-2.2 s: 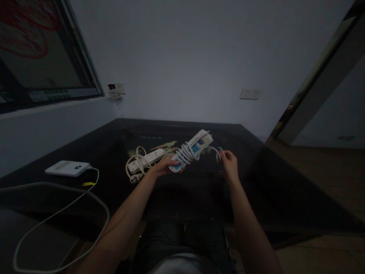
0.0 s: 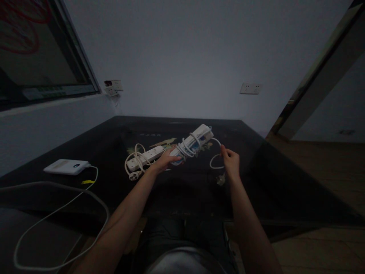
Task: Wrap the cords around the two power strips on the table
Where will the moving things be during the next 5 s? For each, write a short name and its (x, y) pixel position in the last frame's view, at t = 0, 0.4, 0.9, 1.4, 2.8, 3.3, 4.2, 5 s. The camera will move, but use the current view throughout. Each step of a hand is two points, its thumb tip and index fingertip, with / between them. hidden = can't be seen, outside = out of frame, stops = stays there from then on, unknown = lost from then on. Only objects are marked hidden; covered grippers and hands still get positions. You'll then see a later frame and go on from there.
white power strip with blue sockets: (192, 144) (181, 143) (196, 161) (178, 138) (192, 145) (188, 142) (193, 156) (170, 137)
left hand: (182, 159)/(184, 151) (181, 153)/(179, 149) (183, 168)/(188, 163) (176, 149)/(176, 146) (180, 158)/(186, 155) (182, 155)/(183, 149) (183, 164)/(185, 159) (172, 146)/(170, 143)
right hand: (222, 146)/(221, 157) (212, 151)/(213, 158) (224, 146)/(222, 153) (231, 146)/(227, 150) (193, 167)/(192, 158) (198, 166)/(194, 164) (227, 149)/(227, 147) (222, 148)/(224, 148)

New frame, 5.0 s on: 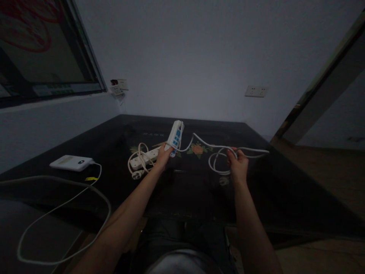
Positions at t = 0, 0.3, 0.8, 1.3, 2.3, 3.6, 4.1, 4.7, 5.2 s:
white power strip with blue sockets: (175, 138) (191, 154) (200, 184) (188, 144) (181, 152) (200, 176) stops
left hand: (176, 147)/(174, 143) (184, 161)/(184, 156) (184, 180)/(191, 177) (182, 153)/(184, 144) (181, 154)/(181, 148) (200, 181)/(199, 174) (200, 181)/(198, 176) (208, 168)/(211, 157) (211, 160)/(214, 155)
right hand: (227, 150)/(228, 151) (245, 149)/(248, 152) (249, 150)/(252, 153) (245, 150)/(246, 152) (229, 149)/(229, 151) (226, 151)/(225, 152) (226, 151)/(224, 152) (231, 149)/(229, 150) (239, 148)/(236, 149)

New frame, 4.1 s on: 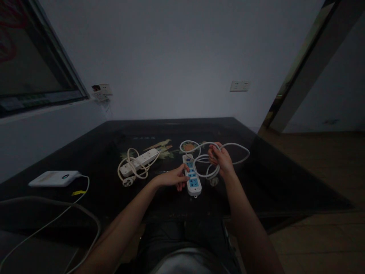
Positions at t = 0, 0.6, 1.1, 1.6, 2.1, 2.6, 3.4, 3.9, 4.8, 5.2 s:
white power strip with blue sockets: (192, 175) (193, 174) (192, 174) (190, 180) (190, 180) (188, 181) (191, 181) (192, 179) (182, 167) (185, 171)
left hand: (191, 179)/(190, 174) (199, 165)/(201, 154) (201, 157)/(203, 152) (183, 152)/(185, 154) (174, 156)/(175, 152) (188, 178)/(193, 164) (184, 178)/(184, 165) (193, 198)/(188, 172) (177, 186)/(172, 169) (176, 195)/(172, 176)
right hand: (212, 146)/(211, 147) (217, 144)/(215, 145) (223, 142)/(222, 143) (214, 146)/(214, 146) (201, 155)/(203, 154) (198, 174)/(197, 176) (214, 191)/(210, 173) (221, 190)/(219, 178) (241, 178)/(242, 181) (212, 166)/(212, 174)

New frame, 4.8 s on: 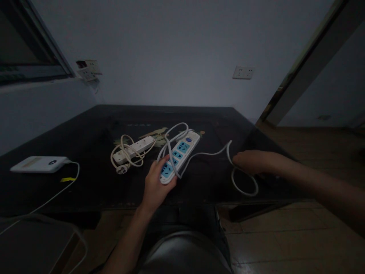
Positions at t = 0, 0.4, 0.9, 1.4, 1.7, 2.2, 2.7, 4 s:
white power strip with blue sockets: (179, 156) (183, 160) (198, 185) (184, 175) (181, 173) (176, 171) (172, 165) (164, 155)
left hand: (174, 175)/(169, 157) (172, 184)/(169, 165) (180, 206)/(186, 185) (176, 194)/(174, 174) (176, 194)/(163, 170) (174, 188)/(162, 164) (170, 180)/(150, 158) (158, 175)/(141, 158)
right hand: (239, 169)/(239, 171) (210, 156)/(209, 163) (193, 133)/(192, 135) (196, 145)/(195, 153) (193, 137)/(189, 134) (200, 173)/(184, 172) (174, 174)/(174, 173) (195, 176)/(192, 167)

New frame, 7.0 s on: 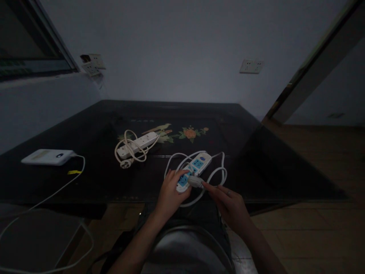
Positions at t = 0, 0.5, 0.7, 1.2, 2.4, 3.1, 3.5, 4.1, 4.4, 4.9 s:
white power strip with blue sockets: (193, 171) (195, 173) (195, 174) (194, 175) (192, 173) (187, 168) (181, 175) stops
left hand: (189, 186)/(190, 172) (192, 194)/(192, 175) (182, 183)/(187, 175) (177, 160)/(177, 158) (177, 188)/(176, 169) (172, 177)/(168, 165) (167, 189)/(166, 174) (173, 177)/(169, 159) (175, 166)/(179, 161) (177, 167)/(182, 158)
right hand: (212, 196)/(202, 183) (212, 191)/(205, 178) (215, 190)/(209, 180) (217, 190)/(211, 183) (220, 189)/(214, 182) (217, 189)/(213, 183) (214, 179)/(211, 175) (214, 179)/(207, 173) (211, 176)/(201, 171) (199, 166)/(195, 164)

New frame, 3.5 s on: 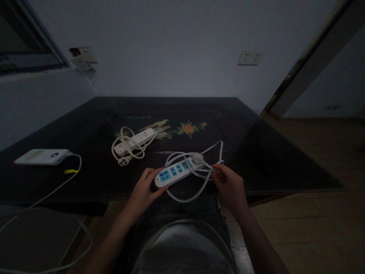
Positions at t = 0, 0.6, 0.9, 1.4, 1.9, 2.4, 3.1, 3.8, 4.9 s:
white power strip with blue sockets: (179, 170) (180, 171) (180, 171) (179, 172) (180, 171) (179, 170) (165, 155) (157, 144) (154, 145)
left hand: (166, 185)/(165, 170) (171, 173)/(167, 155) (173, 162)/(178, 156) (175, 163)/(180, 154) (176, 167)/(181, 156) (176, 167)/(180, 157) (163, 165)/(165, 149) (159, 151)/(159, 139) (187, 135)/(192, 137)
right hand: (213, 173)/(210, 169) (212, 173)/(206, 168) (210, 170)/(200, 166) (198, 160)/(193, 159) (186, 160)/(184, 160) (205, 139)/(203, 134) (172, 135)/(169, 132) (180, 137)/(176, 135) (188, 131)/(181, 137)

